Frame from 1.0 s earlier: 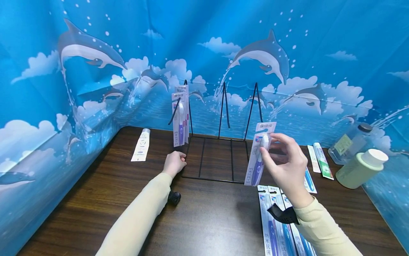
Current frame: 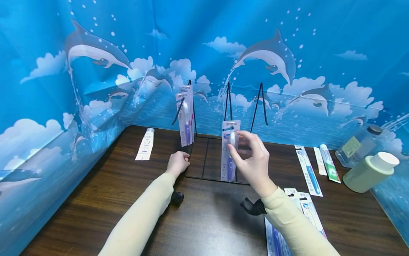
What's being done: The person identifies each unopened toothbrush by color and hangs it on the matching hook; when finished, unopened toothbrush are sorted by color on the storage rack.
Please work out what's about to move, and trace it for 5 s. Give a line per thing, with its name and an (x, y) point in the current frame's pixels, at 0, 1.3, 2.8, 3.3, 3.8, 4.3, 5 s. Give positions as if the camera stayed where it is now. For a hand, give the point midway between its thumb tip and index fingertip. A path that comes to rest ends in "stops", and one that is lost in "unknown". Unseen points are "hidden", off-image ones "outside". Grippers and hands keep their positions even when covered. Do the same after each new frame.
packaged purple toothbrush: (229, 153) (229, 124) (226, 111) stops
packaged blue toothbrush: (309, 170) (309, 170) (309, 170) (309, 170) (309, 170) (309, 170) (303, 159)
right hand: (228, 139) (228, 110) (237, 113) (262, 135) (297, 152) (304, 154) (302, 156)

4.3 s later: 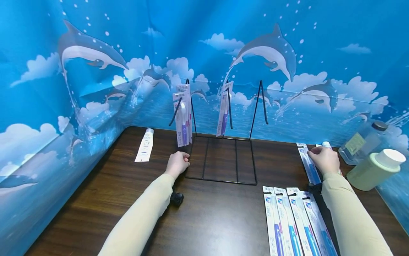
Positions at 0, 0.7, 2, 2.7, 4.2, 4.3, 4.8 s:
packaged blue toothbrush: (309, 167) (307, 163) (314, 149) (294, 142) (231, 154) (231, 152) (228, 143)
right hand: (306, 153) (304, 155) (315, 130) (301, 126) (232, 141) (231, 140) (227, 131)

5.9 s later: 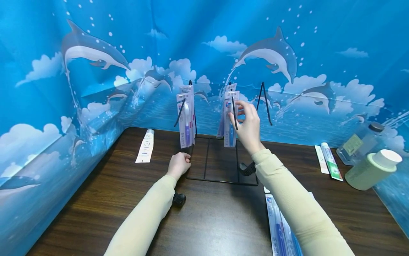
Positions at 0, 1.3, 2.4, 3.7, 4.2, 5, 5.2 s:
packaged purple toothbrush: (274, 223) (274, 223) (279, 225) (278, 200) (264, 179) (234, 155) (232, 152)
right hand: (228, 108) (255, 145) (268, 198) (273, 175) (266, 163) (234, 143) (231, 140)

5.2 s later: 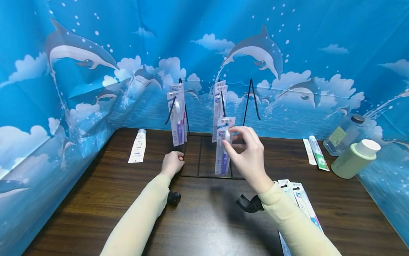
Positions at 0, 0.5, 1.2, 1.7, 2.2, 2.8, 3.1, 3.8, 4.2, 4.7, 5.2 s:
packaged purple toothbrush: (223, 148) (222, 139) (218, 124) (218, 120) stops
packaged blue toothbrush: (284, 219) (284, 219) (284, 219) (284, 219) (284, 219) (284, 219) (284, 219) (283, 218) (282, 213) (282, 204) (278, 179)
right hand: (221, 136) (220, 127) (218, 112) (218, 107) (230, 120) (259, 159) (270, 173) (273, 194) (273, 188) (275, 175) (277, 161)

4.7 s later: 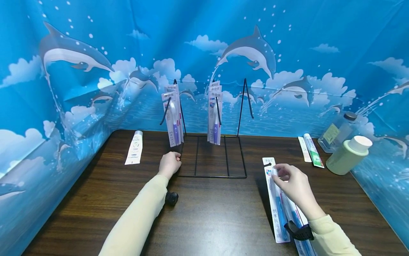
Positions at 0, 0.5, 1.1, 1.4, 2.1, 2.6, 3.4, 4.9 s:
packaged blue toothbrush: (276, 201) (271, 175) (255, 151) (250, 144) (247, 139) (244, 135) (243, 116) (240, 109)
right hand: (270, 173) (271, 158) (260, 140) (255, 133) (250, 129) (246, 123) (243, 103) (268, 137)

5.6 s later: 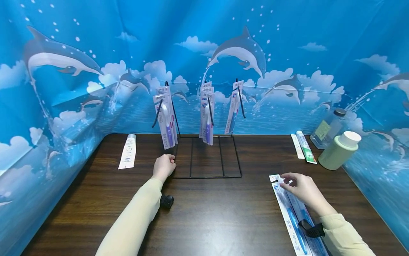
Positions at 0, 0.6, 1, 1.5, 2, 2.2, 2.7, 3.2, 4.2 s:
packaged blue toothbrush: (288, 211) (287, 211) (286, 208) (281, 194) (270, 173) (264, 167) (247, 151) (239, 144) (236, 124)
right hand: (276, 182) (275, 189) (274, 184) (276, 168) (274, 156) (267, 150) (250, 135) (241, 128) (237, 109)

